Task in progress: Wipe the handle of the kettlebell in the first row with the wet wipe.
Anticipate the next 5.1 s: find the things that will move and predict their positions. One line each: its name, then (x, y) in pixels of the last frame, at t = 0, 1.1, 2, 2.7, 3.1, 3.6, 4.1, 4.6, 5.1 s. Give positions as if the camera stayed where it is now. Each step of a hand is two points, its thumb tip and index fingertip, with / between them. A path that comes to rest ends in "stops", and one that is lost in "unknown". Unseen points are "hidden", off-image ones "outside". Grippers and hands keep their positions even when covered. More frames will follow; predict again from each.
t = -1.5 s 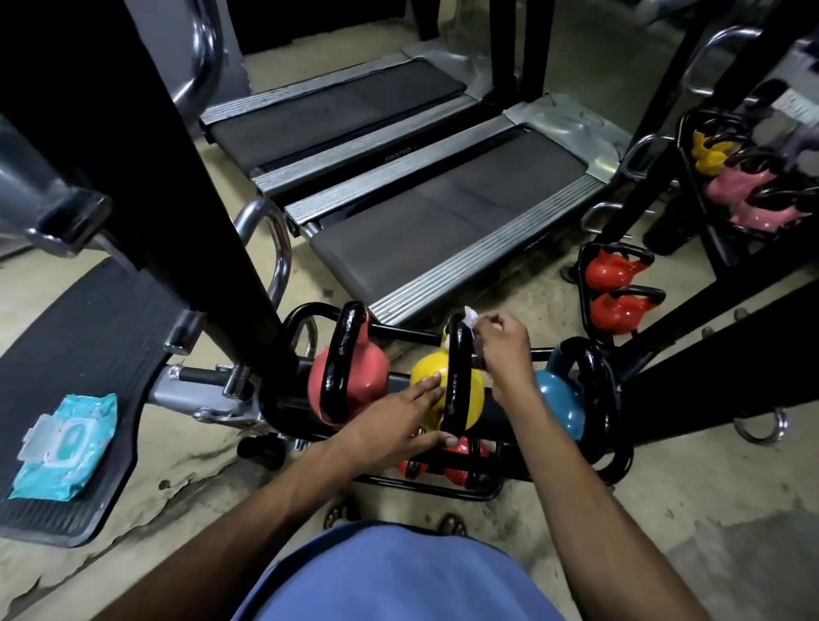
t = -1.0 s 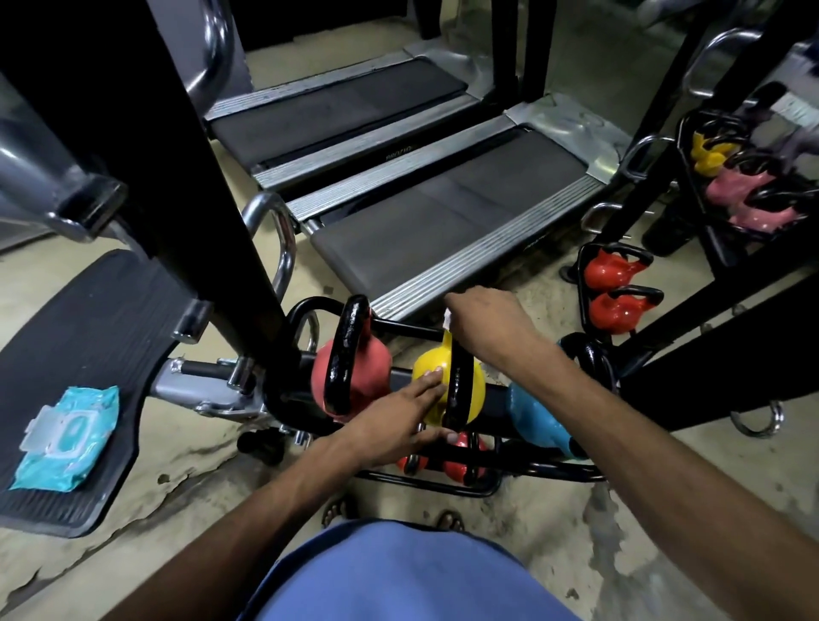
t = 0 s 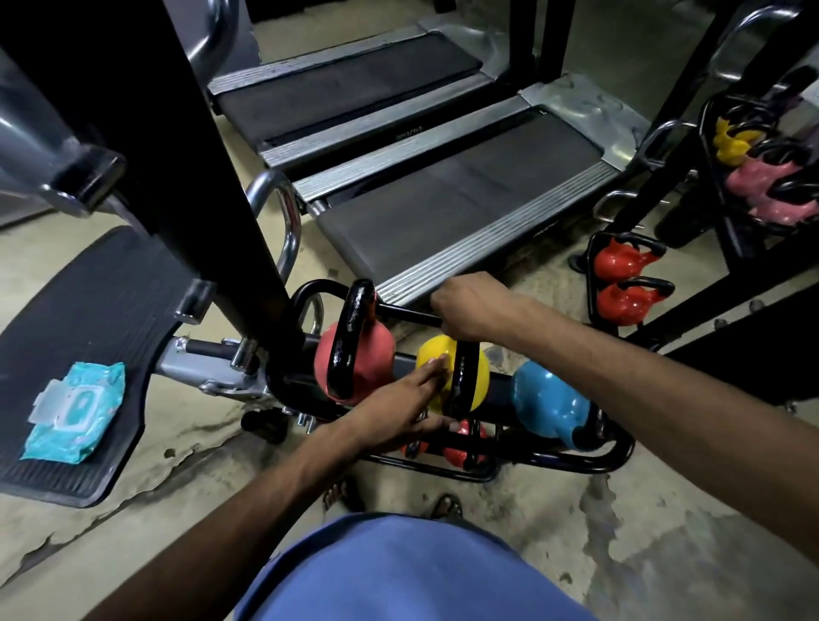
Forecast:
white wet wipe: hidden (449, 321) (450, 318) (459, 323) (452, 333) (445, 339) (478, 339) (475, 345) (462, 358)
left hand: (453, 421)/(448, 360) (469, 454)/(463, 370) (479, 451)/(475, 373) (460, 476)/(466, 402) (451, 479)/(466, 404) (453, 473)/(463, 406) (462, 471)/(463, 404) (455, 460)/(460, 402) (447, 451)/(451, 394)
right hand: (451, 311)/(450, 311) (452, 314)/(455, 313) (472, 329)/(452, 320) (449, 338)/(449, 330) (479, 336)/(451, 328) (448, 340)/(450, 332) (479, 343)/(472, 345) (482, 353)/(476, 349) (445, 361)/(454, 359)

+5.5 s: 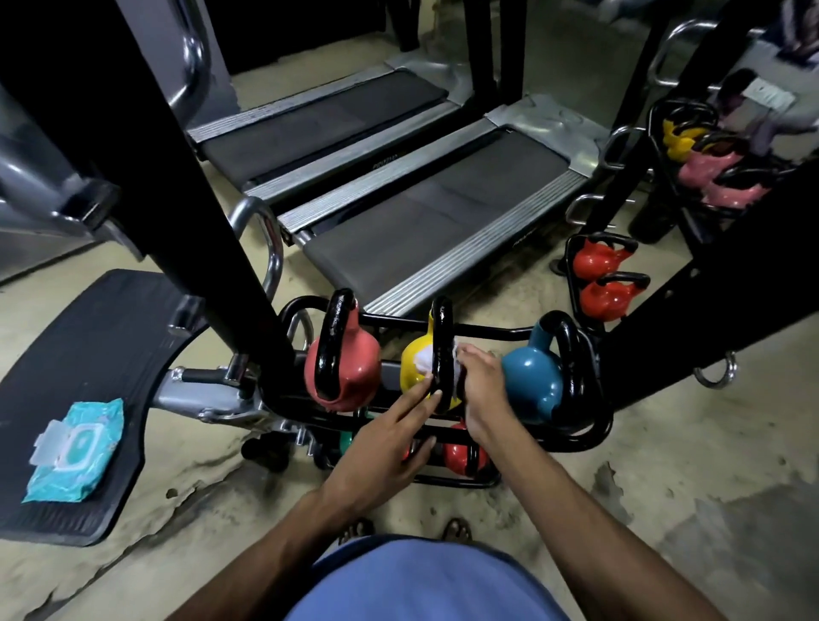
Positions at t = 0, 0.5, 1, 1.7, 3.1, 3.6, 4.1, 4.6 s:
white wet wipe: (431, 360) (433, 342) (436, 355) (445, 363) (445, 378) (450, 381) stops
left hand: (434, 436)/(441, 387) (434, 440)/(436, 388) (434, 443)/(431, 389) (434, 446)/(430, 392) (437, 453)/(425, 391) (426, 443)/(425, 388) (424, 436)/(425, 382) (422, 436)/(426, 381)
right hand: (457, 353)/(436, 353) (432, 357)/(428, 350) (438, 357)/(440, 349) (451, 370)/(449, 354) (447, 378)/(452, 375) (423, 382)/(433, 378) (457, 385)/(446, 390) (452, 387)/(452, 374)

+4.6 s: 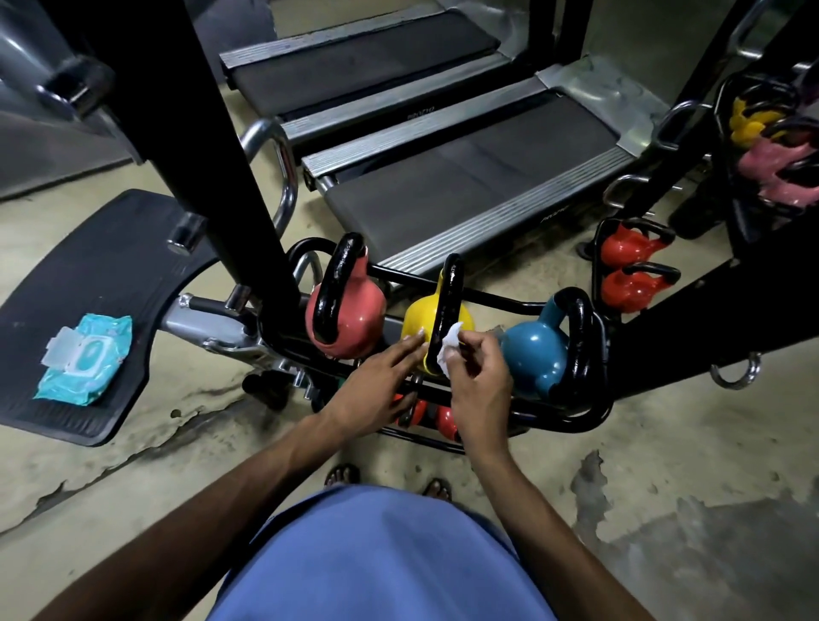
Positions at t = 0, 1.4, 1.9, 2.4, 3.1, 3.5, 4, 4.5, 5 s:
white wet wipe: (450, 347) (455, 354) (459, 341) (419, 371) (421, 374) (422, 375) (456, 356) (427, 346) (447, 368)
left hand: (414, 393)/(427, 341) (406, 396)/(426, 341) (404, 393)/(424, 342) (405, 393)/(427, 341) (401, 401)/(414, 371) (400, 394)/(426, 340) stops
right hand: (451, 349)/(453, 336) (460, 359)/(456, 344) (454, 350)/(448, 336) (431, 368)/(434, 369) (417, 361)/(423, 358) (449, 364)/(443, 367) (459, 360)/(454, 342) (443, 352)/(421, 342) (441, 375)/(453, 363)

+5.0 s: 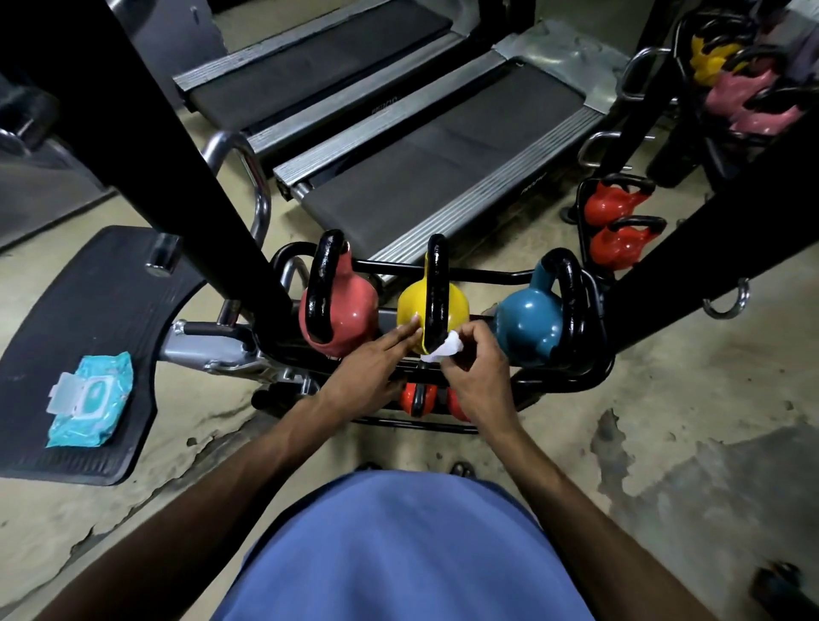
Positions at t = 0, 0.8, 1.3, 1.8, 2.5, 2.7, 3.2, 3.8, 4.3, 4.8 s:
white wet wipe: (445, 347) (450, 328) (453, 315) (452, 262) (464, 322) (494, 305) (561, 229) (559, 239) (556, 247) (545, 244)
left hand: (399, 379)/(422, 325) (399, 382)/(417, 347) (398, 379)/(421, 327) (391, 382)/(421, 328) (411, 345)/(419, 294) (431, 325)/(441, 275) (570, 338)/(581, 271) (587, 330)/(592, 276) (561, 374)/(586, 306) (557, 370)/(591, 318)
right hand: (441, 355)/(450, 341) (419, 330)/(435, 335) (461, 331)/(451, 326) (451, 268)/(442, 265) (478, 318)/(470, 311) (509, 300)/(498, 296) (561, 226)/(563, 234) (572, 232)/(571, 234) (558, 244)/(557, 254) (550, 245)/(559, 248)

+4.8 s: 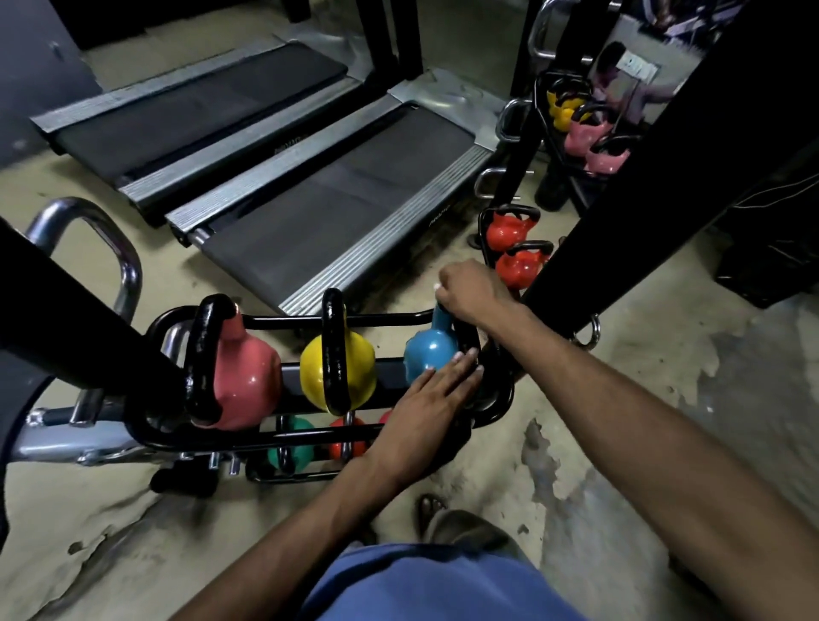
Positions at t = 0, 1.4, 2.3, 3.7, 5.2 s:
white wet wipe: (438, 288) (445, 317) hidden (441, 316) (446, 331)
left hand: (459, 413)/(482, 359) (469, 421)/(483, 362) (461, 430)/(481, 360) (470, 441)/(474, 376) (483, 445)/(481, 371)
right hand: (441, 289)/(452, 290) (468, 319)/(444, 312) (459, 282)/(461, 287) (444, 318)/(442, 314) (455, 328)/(453, 327)

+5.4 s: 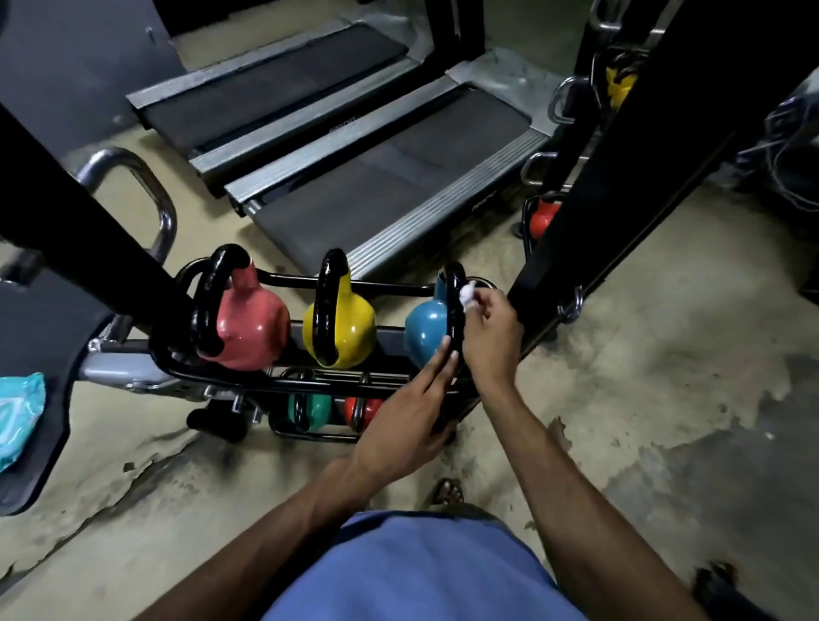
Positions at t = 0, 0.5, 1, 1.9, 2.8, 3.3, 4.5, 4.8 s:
white wet wipe: (468, 296) (456, 290) (451, 303) hidden (443, 324) (453, 328) (450, 340) (458, 339)
left hand: (456, 418)/(455, 346) (442, 425)/(440, 352) (446, 418)/(440, 348) (455, 428)/(443, 352) (455, 427)/(440, 350) (451, 426)/(439, 351) (448, 413)/(436, 346) (433, 408)/(432, 345)
right hand: (468, 297)/(460, 303) (458, 290)/(455, 293) (458, 304)/(454, 298) (438, 343)/(438, 333) (451, 336)/(445, 324) (458, 333)/(459, 324) (460, 341)/(459, 340) (435, 351)/(433, 340)

